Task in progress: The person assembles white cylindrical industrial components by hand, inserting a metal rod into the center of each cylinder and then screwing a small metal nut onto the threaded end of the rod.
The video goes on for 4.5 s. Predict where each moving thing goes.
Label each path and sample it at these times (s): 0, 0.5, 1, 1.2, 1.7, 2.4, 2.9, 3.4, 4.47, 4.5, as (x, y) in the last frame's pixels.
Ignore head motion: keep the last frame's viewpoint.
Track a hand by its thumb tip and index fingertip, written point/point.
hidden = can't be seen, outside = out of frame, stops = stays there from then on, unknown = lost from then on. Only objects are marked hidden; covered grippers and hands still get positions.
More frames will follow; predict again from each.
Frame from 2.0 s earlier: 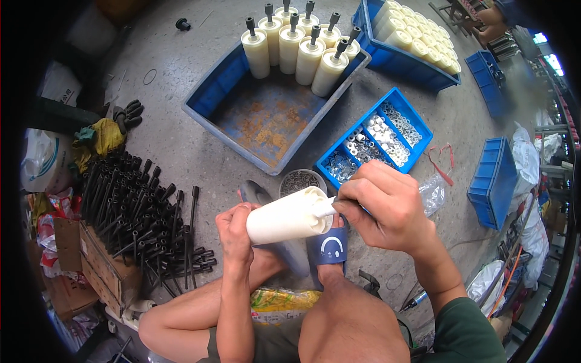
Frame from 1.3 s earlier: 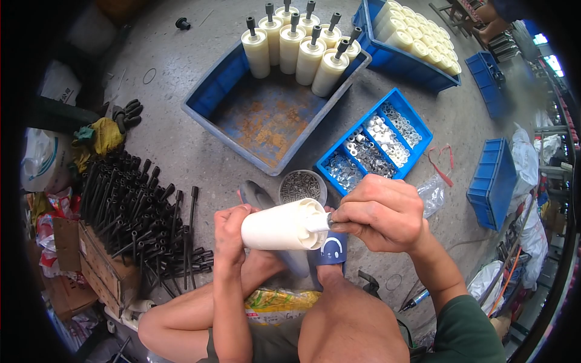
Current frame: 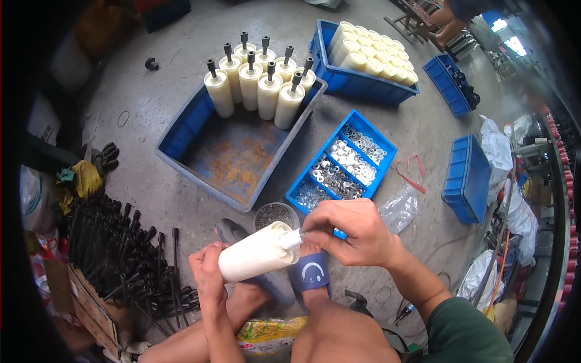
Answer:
white cylindrical roller with metal rod: (258, 253) (257, 252) (109, 272) (84, 307) (117, 348) outside hidden hidden hidden hidden
white cylindrical roller with metal rod: (220, 94) (220, 94) (220, 94) (220, 94) (220, 94) (220, 94) (220, 94) (220, 94) (189, 145) (185, 151)
left hand: (215, 243)/(230, 251) (218, 240)/(231, 250) (107, 285)/(117, 271) (98, 326)/(99, 308) outside outside (89, 348)/(90, 345) (195, 132)/(189, 117) (179, 188)/(172, 177) (175, 198)/(169, 185)
right hand: (303, 238)/(313, 228) (307, 236)/(313, 228) (258, 237)/(278, 237) (285, 251)/(298, 249) (269, 262)/(283, 259) (280, 245)/(292, 245) (272, 258)/(283, 257) (237, 184)/(243, 179) (204, 105)/(209, 108) (193, 108)/(204, 105)

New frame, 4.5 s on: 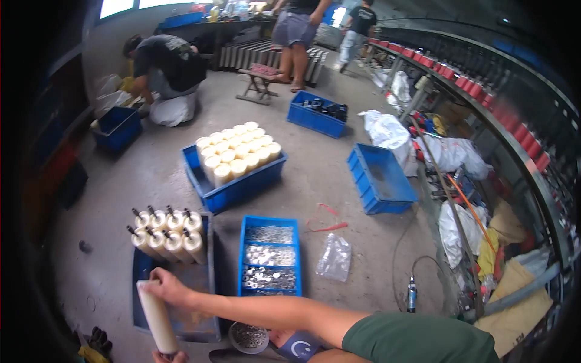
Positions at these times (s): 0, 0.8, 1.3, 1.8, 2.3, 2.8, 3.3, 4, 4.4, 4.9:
white cylindrical roller with metal rod: (158, 318) (256, 348) (251, 345) (256, 341) (258, 349) (260, 345) (257, 344) stops
small metal washer: hidden hidden hidden (264, 305) (274, 338) hidden hidden hidden hidden hidden
left hand: (174, 351)/(164, 343) (237, 343)/(252, 338) (231, 340)/(247, 331) (236, 338)/(255, 335) (233, 343)/(251, 345) (234, 340)/(251, 341) (231, 341)/(249, 341) stops
right hand: (143, 285)/(149, 277) (262, 292)/(259, 277) (291, 252)/(291, 245) (270, 311)/(266, 302) (282, 340)/(272, 335) (281, 250)/(279, 241) (279, 256)/(276, 248) (289, 252)/(282, 246) (286, 251)/(284, 243) (266, 305)/(264, 307)

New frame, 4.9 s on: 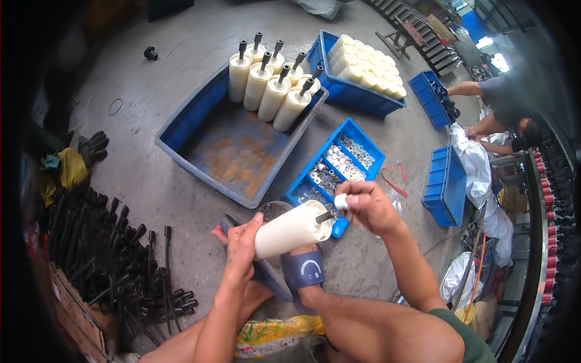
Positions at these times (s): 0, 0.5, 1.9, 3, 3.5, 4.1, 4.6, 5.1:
white cylindrical roller with metal rod: (292, 230) (296, 234) (276, 229) (284, 236) (276, 233) (274, 225) (283, 228) (287, 229)
white plastic spacer: (341, 201) (344, 221) (295, 218) (309, 231) (292, 227) (286, 219) (306, 220) (313, 221)
flat metal washer: hidden hidden hidden (313, 243) (302, 227) (293, 216) (314, 217) (324, 217)
left hand: (257, 215)/(271, 228) (263, 216)/(275, 231) (244, 212)/(262, 220) (259, 214)/(275, 223) (249, 215)/(265, 218) (243, 214)/(255, 216) (253, 214)/(267, 213) (257, 219)/(275, 215)
right hand: (345, 198)/(335, 199) (349, 221)/(339, 220) (331, 177)/(327, 166) (317, 241)/(313, 227) (307, 185)/(300, 190) (275, 225)/(275, 218) (324, 221)/(322, 211) (327, 229)/(325, 220)

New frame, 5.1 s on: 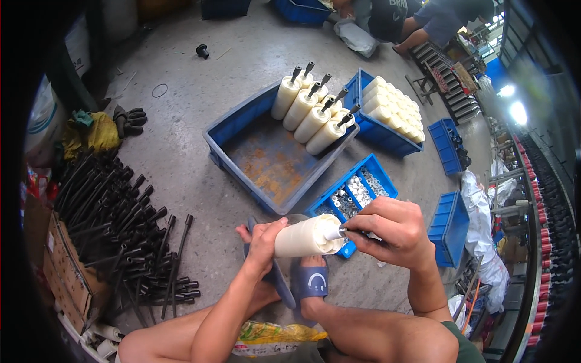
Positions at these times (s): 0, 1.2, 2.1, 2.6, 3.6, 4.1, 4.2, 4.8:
white cylindrical roller with metal rod: (309, 237) (286, 252) (281, 236) (281, 229) (263, 234) (212, 251) (178, 279) hidden
white plastic spacer: (333, 233) (304, 249) (301, 227) (301, 217) (296, 223) (265, 235) (242, 255) hidden
left hand: (287, 223)/(298, 224) (278, 234)/(285, 242) (261, 219)/(270, 227) (258, 214)/(266, 225) (235, 217)/(236, 231) (150, 247)/(157, 245) (123, 318)/(115, 297) unknown
right hand: (353, 234)/(354, 225) (355, 247)/(348, 241) (352, 236)/(348, 222) (331, 212)/(351, 214) (332, 226)/(342, 216) (269, 208)/(276, 242) (235, 224)/(261, 254) (224, 259)/(235, 281)

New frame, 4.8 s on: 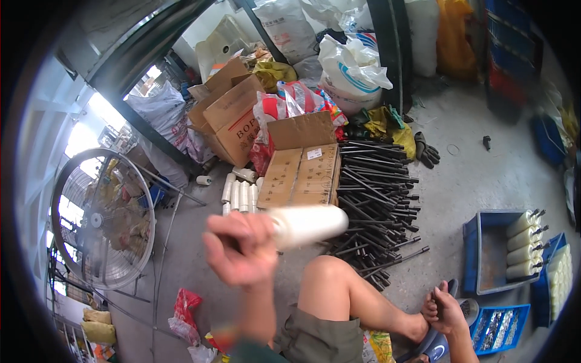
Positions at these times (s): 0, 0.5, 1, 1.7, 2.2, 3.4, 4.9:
white cylindrical roller with metal rod: (521, 270) (521, 270) (521, 270) (496, 265) (513, 259) (452, 311) (459, 324)
left hand: (197, 237)/(240, 235) (322, 146)/(311, 153) (514, 256)/(513, 250) (495, 249)/(485, 258) (504, 241)/(493, 249) (455, 295)/(456, 305) (467, 307)/(463, 318)
right hand: (439, 285)/(430, 301) (443, 293)/(443, 304) (506, 280)/(502, 281) (503, 278)/(504, 276) (527, 275)/(534, 265) (500, 336)/(503, 334) (486, 333)/(497, 322)

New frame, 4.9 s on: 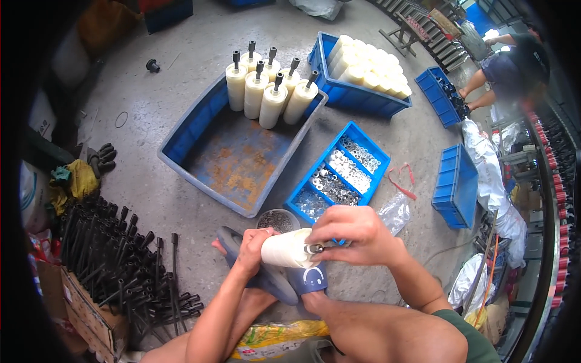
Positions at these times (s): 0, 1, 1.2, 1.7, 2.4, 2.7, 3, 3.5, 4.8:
white cylindrical roller with metal rod: (288, 249) (284, 232) (288, 231) (298, 230) (270, 244) (265, 232) (263, 231) (265, 246) (280, 233)
white plastic spacer: hidden (322, 180) (321, 178) (344, 212) (326, 228) (325, 224) hidden hidden (293, 227)
left hand: (270, 230)/(285, 237) (262, 223)/(276, 228) (261, 220)/(275, 229) (274, 225)/(284, 229) (245, 229)/(247, 233) (231, 216)/(242, 228) (229, 215)/(241, 227) (239, 219)/(244, 229) (256, 221)/(269, 224)
right hand: (320, 249)/(315, 227) (323, 184)/(320, 177) (324, 181)/(322, 173) (345, 218)/(342, 204) (323, 243)/(322, 224) (320, 235)/(320, 218) (321, 223)/(306, 211) (310, 233)/(294, 231) (320, 207)/(322, 204)

